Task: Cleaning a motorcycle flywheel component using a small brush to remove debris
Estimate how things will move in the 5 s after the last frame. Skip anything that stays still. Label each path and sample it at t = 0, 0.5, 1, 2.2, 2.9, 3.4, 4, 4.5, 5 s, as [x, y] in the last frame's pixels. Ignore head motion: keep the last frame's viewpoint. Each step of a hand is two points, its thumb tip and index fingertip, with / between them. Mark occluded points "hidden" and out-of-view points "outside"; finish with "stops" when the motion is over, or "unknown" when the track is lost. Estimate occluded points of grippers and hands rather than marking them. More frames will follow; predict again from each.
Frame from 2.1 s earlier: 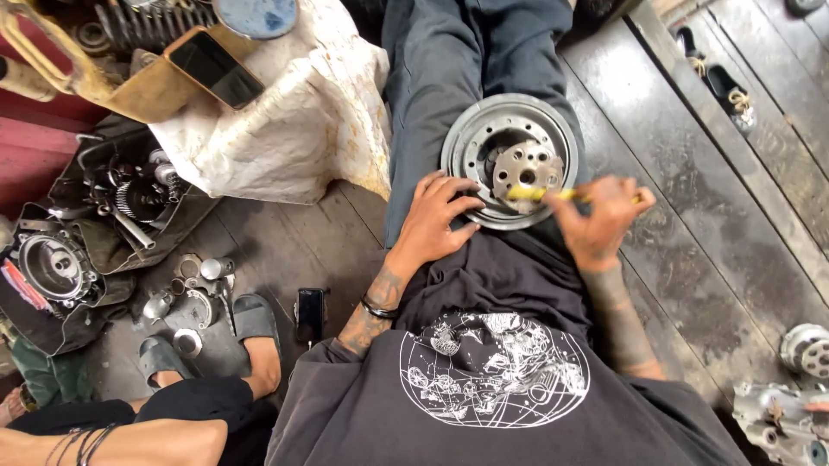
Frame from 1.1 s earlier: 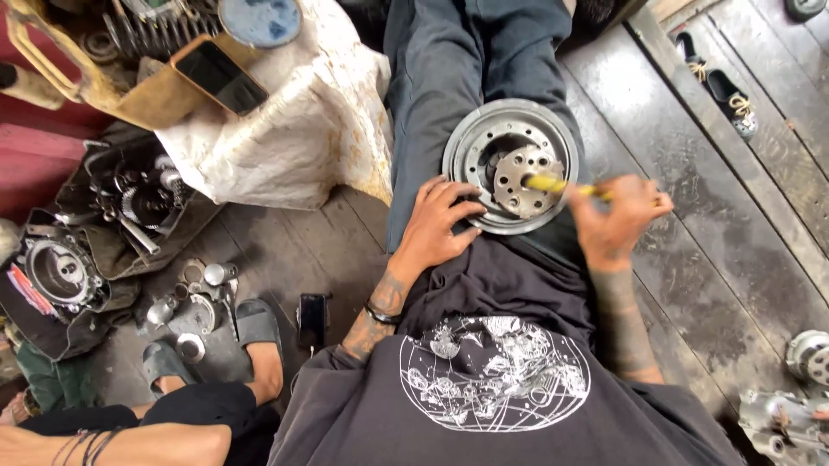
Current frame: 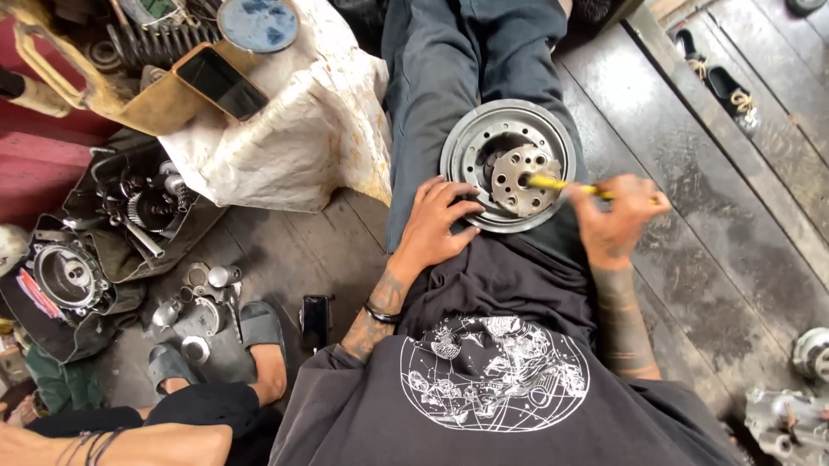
yellow wire brush: [596, 192] [567, 201] [574, 209] [599, 201] [608, 182] [580, 197] [570, 198] [570, 185] [593, 172]
right hand: [562, 187]/[596, 192] [533, 202]/[567, 203] [541, 210]/[576, 210] [564, 201]/[599, 204] [574, 178]/[610, 187] [540, 192]/[574, 198] [535, 196]/[567, 198] [532, 179]/[568, 184] [563, 166]/[598, 172]

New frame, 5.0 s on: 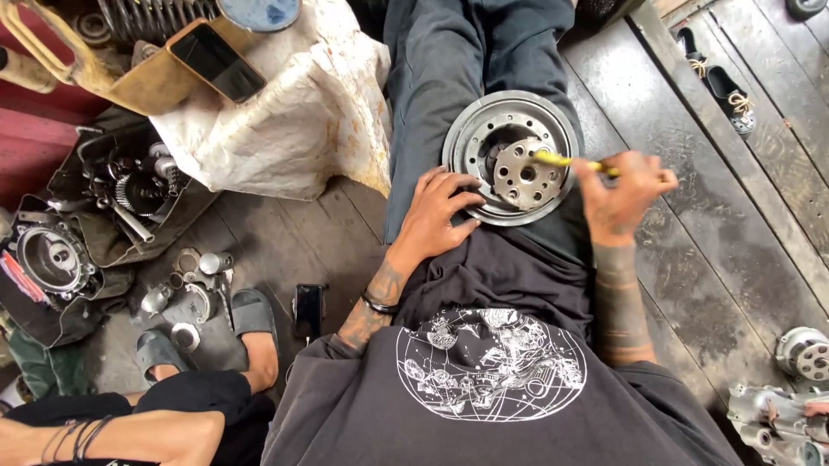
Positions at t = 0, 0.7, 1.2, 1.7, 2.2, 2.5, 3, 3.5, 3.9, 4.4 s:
yellow wire brush: [596, 166] [583, 187] [556, 190] [533, 193] [551, 190] [563, 189] [585, 185] [592, 168] [604, 113] [578, 100]
left hand: [478, 224]/[482, 204] [464, 190]/[462, 166] [462, 289]/[527, 138] [542, 157]/[622, 34] [520, 184]/[584, 56] [536, 206]/[596, 85] [515, 153]/[514, 105] [466, 155]/[462, 126] [433, 148]/[443, 122] [435, 146]/[441, 124]
right hand: [566, 159]/[601, 166] [551, 182]/[581, 189] [559, 202]/[581, 198] [622, 201]/[650, 202] [551, 192]/[579, 189] [537, 200]/[565, 197] [550, 181]/[583, 186] [562, 164]/[595, 170] [567, 110]/[608, 111] [534, 97]/[580, 101]

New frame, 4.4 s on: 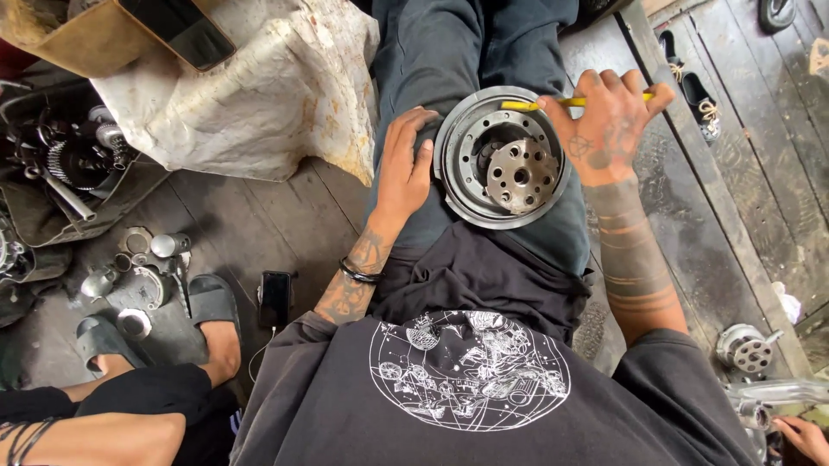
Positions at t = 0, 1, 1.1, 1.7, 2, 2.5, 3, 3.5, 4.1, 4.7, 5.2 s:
yellow wire brush: [576, 102] [474, 101] [475, 101] [539, 85] [498, 87] [519, 93] [527, 93] [584, 87] [501, 83] [459, 112] [493, 73]
right hand: [532, 95]/[578, 103] [439, 138]/[478, 107] [453, 147]/[476, 114] [492, 104]/[539, 86] [456, 119]/[494, 94] [474, 105]/[519, 100] [490, 94]/[526, 99] [543, 92]/[582, 95] [462, 108]/[504, 94] [441, 125]/[464, 112] [462, 109]/[490, 85]

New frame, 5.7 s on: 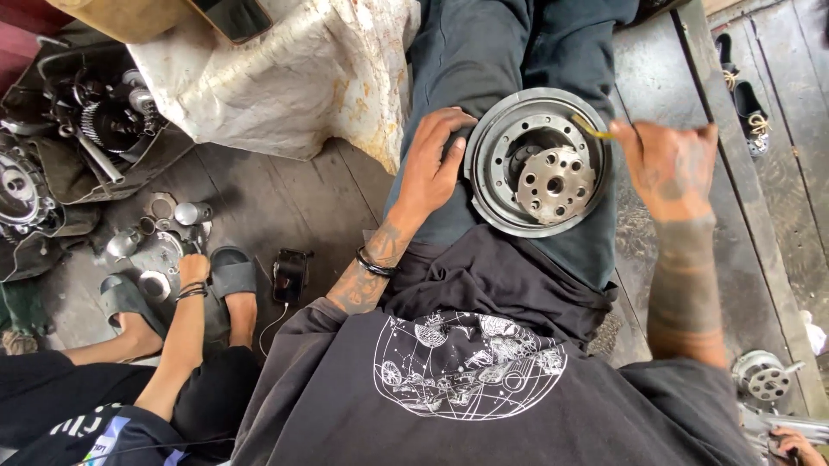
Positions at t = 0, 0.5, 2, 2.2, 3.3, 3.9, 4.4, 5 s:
yellow wire brush: [624, 135] [657, 222] [665, 140] [612, 159] [631, 163] [638, 173] [619, 195] [799, 254]
right hand: [608, 127]/[634, 163] [642, 223]/[648, 217] [623, 114]/[634, 138] [580, 137]/[592, 160] [585, 138]/[603, 167] [594, 144]/[611, 176] [577, 170]/[597, 199] outside/[772, 268]

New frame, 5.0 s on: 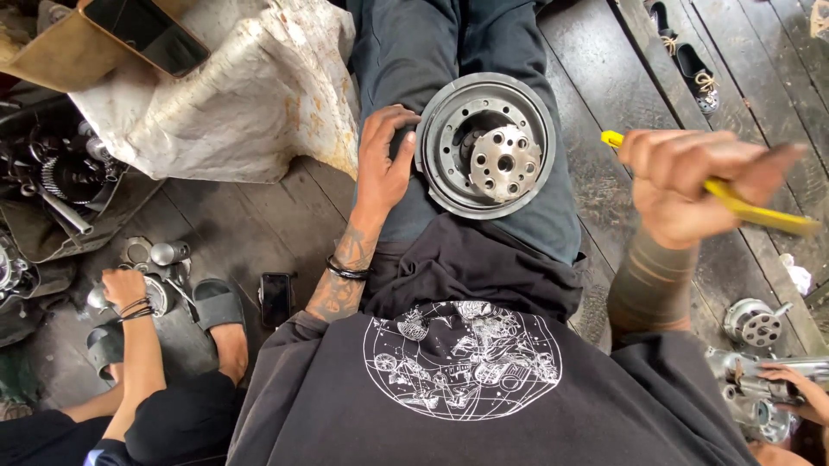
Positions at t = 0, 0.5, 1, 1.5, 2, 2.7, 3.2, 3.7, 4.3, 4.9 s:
yellow wire brush: [710, 185] [586, 136] [640, 149] [607, 126] [540, 117] [466, 185] [510, 158] [508, 158] [533, 151] [559, 147]
right hand: [785, 175]/[695, 204] [596, 137]/[578, 152] [673, 107]/[620, 165] [634, 81]/[594, 144] [563, 76]/[545, 131] [448, 166]/[461, 175] [459, 165]/[484, 163] [456, 162]/[484, 163] [479, 153]/[505, 158] [501, 144]/[532, 149]

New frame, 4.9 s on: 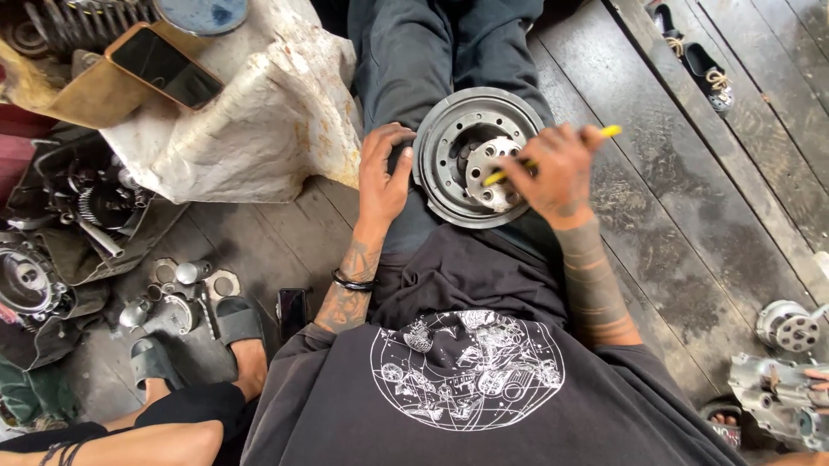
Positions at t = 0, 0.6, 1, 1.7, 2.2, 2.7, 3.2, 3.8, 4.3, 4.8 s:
yellow wire brush: [551, 155] [530, 162] [542, 159] [553, 170] [552, 170] [573, 163] [551, 169] [577, 174] [574, 171] [561, 184]
left hand: [404, 146]/[414, 135] [402, 148]/[412, 137] [406, 149]/[415, 138] [434, 159]/[430, 134] [434, 158]/[430, 134] [431, 156]/[428, 132] [428, 154]/[426, 132] [429, 154]/[426, 133] [430, 157]/[431, 134] [429, 158]/[437, 144]
right hand: [494, 156]/[524, 159] [478, 161]/[502, 168] [489, 157]/[514, 163] [493, 161]/[526, 174] [495, 163]/[522, 172] [514, 150]/[540, 163] [498, 162]/[526, 168] [525, 153]/[550, 170] [524, 157]/[544, 173] [519, 166]/[538, 181]

